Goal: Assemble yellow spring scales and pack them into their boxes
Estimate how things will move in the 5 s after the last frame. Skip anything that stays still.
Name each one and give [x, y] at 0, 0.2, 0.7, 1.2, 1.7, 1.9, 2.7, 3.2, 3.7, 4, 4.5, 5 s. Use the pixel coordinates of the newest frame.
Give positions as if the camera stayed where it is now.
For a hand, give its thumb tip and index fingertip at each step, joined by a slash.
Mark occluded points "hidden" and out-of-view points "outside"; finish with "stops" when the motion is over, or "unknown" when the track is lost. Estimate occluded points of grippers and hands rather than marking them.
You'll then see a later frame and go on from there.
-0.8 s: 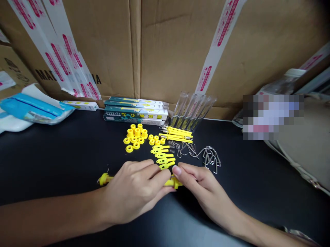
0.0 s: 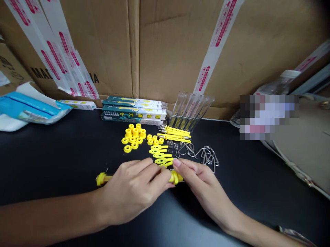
yellow spring scale with wire handle: [140, 178] [140, 178] [140, 176] [135, 174] [134, 176] [134, 176] [135, 175] stops
left hand: [171, 180]/[163, 182] [171, 179]/[164, 178] [168, 175]/[159, 179] [163, 172]/[152, 177] [164, 174]/[152, 178] [165, 174]/[151, 179] [166, 178]/[156, 177] [163, 173]/[157, 173] [164, 174]/[158, 171] [164, 176]/[160, 171] [163, 172]/[157, 170] [164, 174]/[166, 159]
right hand: [172, 161]/[177, 181] [172, 160]/[175, 179] [172, 160]/[179, 180] [172, 157]/[183, 184] [190, 168]/[177, 156] [183, 169]/[173, 163] [198, 165]/[179, 155] [170, 177]/[164, 167] [167, 176]/[162, 173] [169, 175]/[163, 175] [166, 177]/[160, 163] [166, 180]/[164, 159]

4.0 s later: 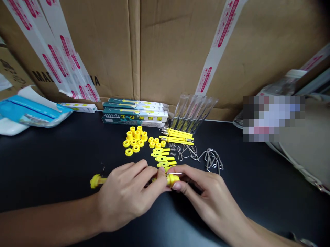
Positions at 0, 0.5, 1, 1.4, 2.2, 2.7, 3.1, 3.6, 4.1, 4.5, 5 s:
yellow spring scale with wire handle: [136, 180] [136, 179] [137, 178] [134, 180] [135, 180] [139, 179] [158, 167] [178, 147] [175, 151] [176, 154] [181, 149]
left hand: [168, 182]/[163, 176] [166, 177]/[160, 174] [167, 179]/[169, 163] [168, 184]/[166, 169] [165, 181]/[167, 168] [166, 179]/[166, 168] [162, 173]/[166, 151] [155, 166]/[163, 151] [161, 169]/[166, 156] [159, 174]/[167, 161] [160, 171]/[164, 156]
right hand: [172, 181]/[166, 180] [169, 182]/[163, 168] [169, 186]/[167, 163] [173, 190]/[166, 169] [177, 189]/[167, 168] [176, 188]/[169, 168] [185, 171]/[182, 154] [209, 132]/[202, 123] [204, 133]/[194, 130] [202, 133]/[192, 124] [205, 131]/[200, 123]

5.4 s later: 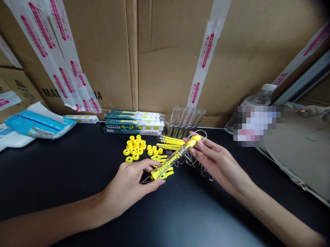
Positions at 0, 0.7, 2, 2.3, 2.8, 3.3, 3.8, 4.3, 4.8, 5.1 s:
yellow spring scale with wire handle: [176, 156] [175, 158] [177, 154] [176, 158] [172, 164] [172, 165] [174, 166] [183, 155] [185, 154] [186, 154]
left hand: [159, 179]/[160, 166] [158, 181]/[161, 169] [157, 176]/[161, 167] [159, 182]/[161, 172] [160, 181]/[154, 185] [160, 180]/[155, 184] [162, 187]/[159, 182] [167, 179]/[159, 193] [168, 182]/[166, 178] [167, 189]/[164, 177]
right hand: [195, 140]/[192, 131] [194, 142]/[191, 131] [200, 139]/[195, 128] [200, 141]/[194, 130] [193, 148]/[186, 139] [194, 147]/[182, 140] [179, 163]/[170, 154] [192, 147]/[184, 146] [192, 146]/[184, 142] [194, 145]/[184, 143]

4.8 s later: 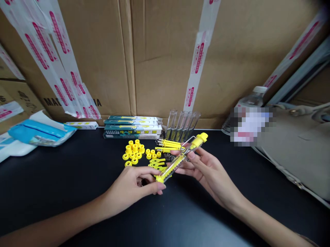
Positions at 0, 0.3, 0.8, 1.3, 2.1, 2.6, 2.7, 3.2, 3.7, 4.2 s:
yellow spring scale with wire handle: [181, 158] [183, 157] [186, 156] [185, 161] [191, 151] [192, 152] [193, 152] [194, 151] [194, 153] [195, 150]
long teal and white product box: [132, 122] [132, 122] [132, 122] [132, 122] [132, 122] [132, 122] [132, 122] [124, 116] [124, 206] [112, 200]
left hand: [166, 185]/[165, 181] [166, 193]/[163, 181] [162, 190]/[165, 192] [163, 194]/[163, 196] [161, 182]/[158, 197] [150, 132]/[151, 121] [147, 132]/[148, 126] [135, 113]/[134, 89] [136, 205]/[159, 161] [149, 197]/[161, 170]
right hand: [187, 150]/[180, 146] [190, 148]/[180, 146] [193, 143]/[184, 144] [194, 143]/[181, 149] [190, 151]/[188, 132] [191, 152]/[189, 133] [192, 150]/[190, 133] [193, 150]/[191, 131] [197, 147]/[190, 132] [198, 142]/[194, 129]

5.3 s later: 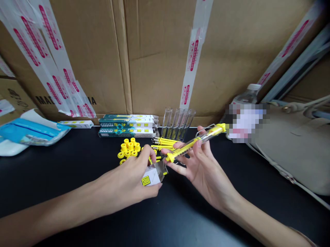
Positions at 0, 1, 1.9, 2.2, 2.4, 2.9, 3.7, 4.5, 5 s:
yellow spring scale with wire handle: [194, 143] [197, 152] [164, 166] [161, 168] [162, 171] [160, 168] hidden hidden hidden
left hand: [159, 185]/[154, 168] [164, 183]/[152, 163] [163, 184]/[151, 164] [165, 182]/[152, 164] [165, 184]/[153, 166] [163, 181]/[152, 162] [166, 183]/[158, 158] [167, 191]/[157, 163] [166, 187]/[158, 164]
right hand: [195, 139]/[198, 124] [187, 155]/[191, 137] [176, 160]/[166, 160] [168, 170]/[169, 162] [164, 174]/[164, 167] [169, 169]/[172, 158] [162, 178]/[158, 172] [162, 175]/[163, 158] [162, 180]/[160, 168]

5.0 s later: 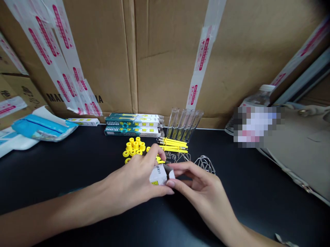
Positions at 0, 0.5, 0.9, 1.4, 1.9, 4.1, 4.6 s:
long teal and white product box: [119, 189] [119, 187] [117, 186] [119, 187] [143, 159] [85, 163] [96, 175]
left hand: [172, 188]/[163, 164] [171, 187]/[164, 163] [169, 183]/[163, 163] [169, 189]/[166, 164] [129, 148]/[133, 135] [84, 165]/[82, 165] [101, 166]/[105, 154]
right hand: [168, 181]/[166, 169] [168, 176]/[168, 181] [166, 181]/[160, 183] [162, 185]/[159, 162] [183, 160]/[179, 152] [184, 185]/[170, 182] [181, 195]/[165, 193]

